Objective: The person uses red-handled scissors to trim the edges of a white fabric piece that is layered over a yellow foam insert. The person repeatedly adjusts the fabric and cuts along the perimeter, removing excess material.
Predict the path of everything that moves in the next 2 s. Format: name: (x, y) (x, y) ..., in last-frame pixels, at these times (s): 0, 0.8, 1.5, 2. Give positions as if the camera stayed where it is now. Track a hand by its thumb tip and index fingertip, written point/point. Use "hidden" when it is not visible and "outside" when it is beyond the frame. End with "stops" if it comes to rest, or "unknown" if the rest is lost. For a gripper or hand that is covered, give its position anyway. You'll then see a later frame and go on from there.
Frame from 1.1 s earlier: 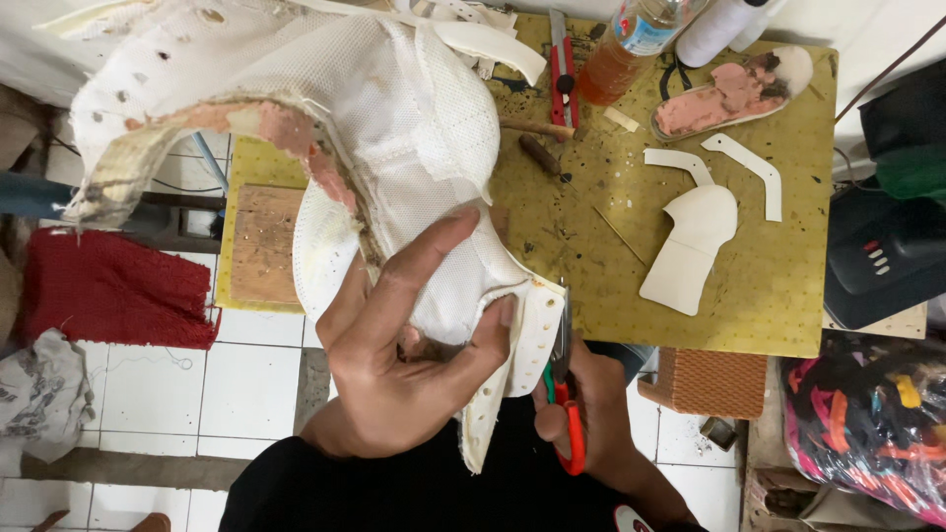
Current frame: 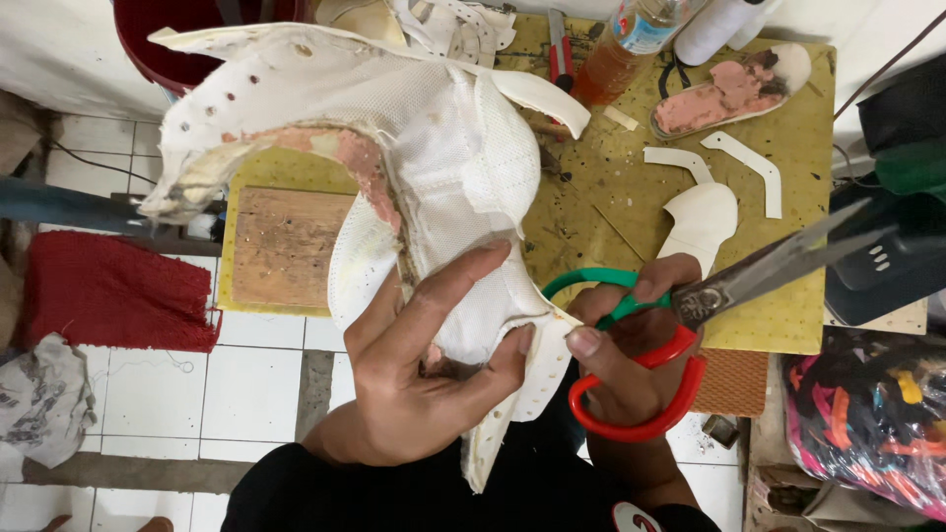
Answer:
white fabric shoe upper: (421, 177) (378, 171) (393, 174) (394, 168)
red-handled scissors: (689, 307) (554, 375) (562, 370) (562, 374)
left hand: (524, 325)/(502, 260) (499, 308)/(456, 240) (507, 310)/(478, 245) (510, 310)/(474, 245)
right hand: (579, 338)/(645, 311) (546, 446)/(508, 346) (552, 436)/(523, 339) (555, 445)/(527, 363)

